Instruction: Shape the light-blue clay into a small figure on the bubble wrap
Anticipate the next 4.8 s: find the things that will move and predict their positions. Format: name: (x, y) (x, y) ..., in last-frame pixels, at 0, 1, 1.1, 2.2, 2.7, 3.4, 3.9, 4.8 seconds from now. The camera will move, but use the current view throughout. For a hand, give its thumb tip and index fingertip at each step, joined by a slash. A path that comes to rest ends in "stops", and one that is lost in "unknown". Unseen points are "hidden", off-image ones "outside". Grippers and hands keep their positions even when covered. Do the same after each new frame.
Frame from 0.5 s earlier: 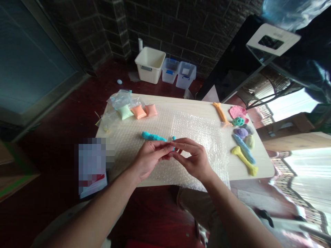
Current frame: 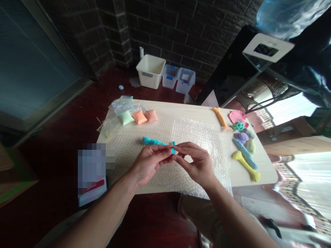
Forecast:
left hand: (174, 150)/(173, 147) (176, 151)/(179, 150) (176, 151)/(176, 149) (174, 151)/(174, 153) (174, 150)/(174, 150) (174, 152)/(171, 151) (176, 153)/(175, 144) (174, 157)/(172, 152)
right hand: (174, 156)/(172, 147) (176, 154)/(173, 151) (176, 155)/(173, 152) (173, 157)/(165, 151) (174, 154)/(172, 151) (173, 157)/(171, 151) (177, 149)/(173, 152) (177, 147)/(171, 141)

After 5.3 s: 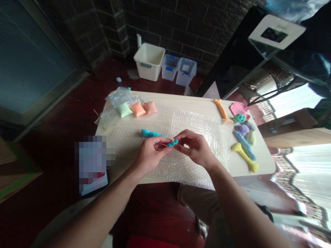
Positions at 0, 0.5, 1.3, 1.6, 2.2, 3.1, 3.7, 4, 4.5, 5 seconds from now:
small light-blue clay piece: (170, 145) (171, 144) (176, 141) (175, 144) (172, 142) (174, 140) (169, 141) (170, 142) (173, 143) (174, 142)
left hand: (175, 148)/(173, 143) (176, 147)/(173, 143) (169, 138)/(170, 137) (173, 141)/(169, 143) (169, 141)/(170, 139) (173, 142)/(171, 141) (171, 139)/(172, 138) (172, 142)/(174, 137) (175, 144)/(174, 140) (174, 141)/(173, 143)
right hand: (175, 147)/(175, 141) (174, 147)/(173, 141) (176, 144)/(173, 140) (174, 148)/(176, 144) (176, 146)/(175, 133) (175, 145)/(173, 133) (176, 144)/(174, 141) (180, 139)/(177, 134) (175, 145)/(171, 142) (174, 145)/(171, 143)

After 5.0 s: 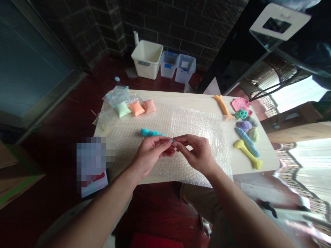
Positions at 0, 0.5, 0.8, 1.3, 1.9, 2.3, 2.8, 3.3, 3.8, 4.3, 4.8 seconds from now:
left hand: (174, 140)/(173, 142) (174, 141)/(173, 143) (174, 140)/(174, 141) (173, 139)/(174, 142) (173, 141)/(173, 142) (174, 140)/(174, 143) (175, 144)/(174, 138) (174, 140)/(177, 138) (174, 140)/(173, 137) stops

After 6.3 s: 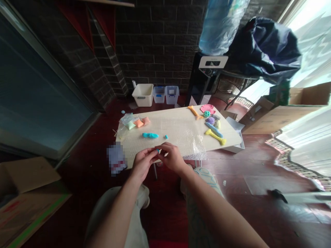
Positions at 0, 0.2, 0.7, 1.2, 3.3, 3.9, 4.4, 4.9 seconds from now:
small light-blue clay piece: (158, 150) (158, 147) (164, 147) (161, 144) (175, 138) (183, 136) (179, 134) (170, 137)
left hand: (159, 151)/(159, 149) (160, 147)/(157, 146) (164, 148)/(162, 146) (161, 146)/(161, 142) (163, 138)/(161, 141) (169, 137)/(168, 135) (170, 131)/(169, 130) (169, 134)/(167, 132)
right hand: (158, 154)/(153, 150) (158, 151)/(156, 147) (164, 149)/(162, 147) (162, 147)/(162, 144) (172, 137)/(173, 138) (181, 136)/(181, 137) (179, 134)/(179, 134) (169, 138)/(171, 139)

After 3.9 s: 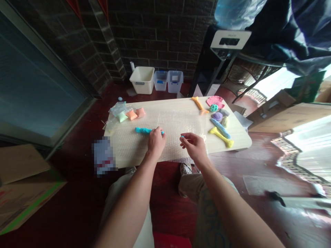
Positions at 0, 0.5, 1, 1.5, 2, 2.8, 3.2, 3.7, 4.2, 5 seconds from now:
small light-blue clay piece: (182, 137) (178, 135) (166, 139) (165, 139) (166, 142) (169, 141) (169, 142) (164, 134) stops
small light-blue clay lump: (162, 133) (166, 131) (164, 134) (163, 147) (160, 147) (164, 141) (164, 142) (161, 137) stops
left hand: (166, 135)/(165, 132) (166, 131)/(166, 129) (165, 135)/(163, 131) (165, 141)/(168, 133) (163, 141)/(166, 135) (163, 141)/(162, 136) (164, 145)/(162, 139) (162, 141)/(158, 135) stops
right hand: (179, 137)/(180, 137) (178, 136)/(177, 135) (164, 141)/(167, 141) (165, 141)/(163, 135) (164, 145)/(166, 142) (165, 145)/(168, 141) (165, 147)/(168, 142) (165, 141)/(167, 130) (164, 137)/(164, 129) (165, 135)/(166, 129)

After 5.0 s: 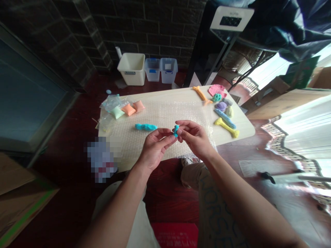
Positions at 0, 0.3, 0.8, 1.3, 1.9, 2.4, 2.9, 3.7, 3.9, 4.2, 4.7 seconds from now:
long light-blue clay roll: (146, 127) (146, 127) (146, 127) (146, 127) (146, 127) (146, 127) (146, 127) (149, 125) (148, 126) (150, 127) (148, 139)
small light-blue clay piece: (177, 128) (178, 128) (178, 129) (178, 130) (174, 126) (172, 126) (170, 126) (171, 129) (171, 130) (171, 130) hidden
small light-blue clay lump: (176, 134) (176, 134) (177, 134) (176, 134) (173, 130) (171, 131) (170, 131) (173, 131) (173, 132) (173, 132) hidden
left hand: (176, 137)/(169, 132) (175, 136)/(170, 132) (176, 136)/(170, 132) (174, 136)/(170, 132) (171, 133)/(166, 131) (164, 130)/(162, 130) (140, 130)/(144, 121) (151, 126)/(153, 125) (152, 125)/(153, 126) (154, 126)/(155, 132) (152, 129)/(157, 137)
right hand: (178, 131)/(177, 124) (181, 128)/(178, 122) (180, 129)/(178, 126) (181, 128)/(178, 125) (173, 135)/(173, 123) (173, 134)/(171, 124) (171, 134)/(171, 128) (173, 135)/(173, 132) (174, 133)/(173, 133) (181, 127)/(180, 128) (158, 131)/(155, 126)

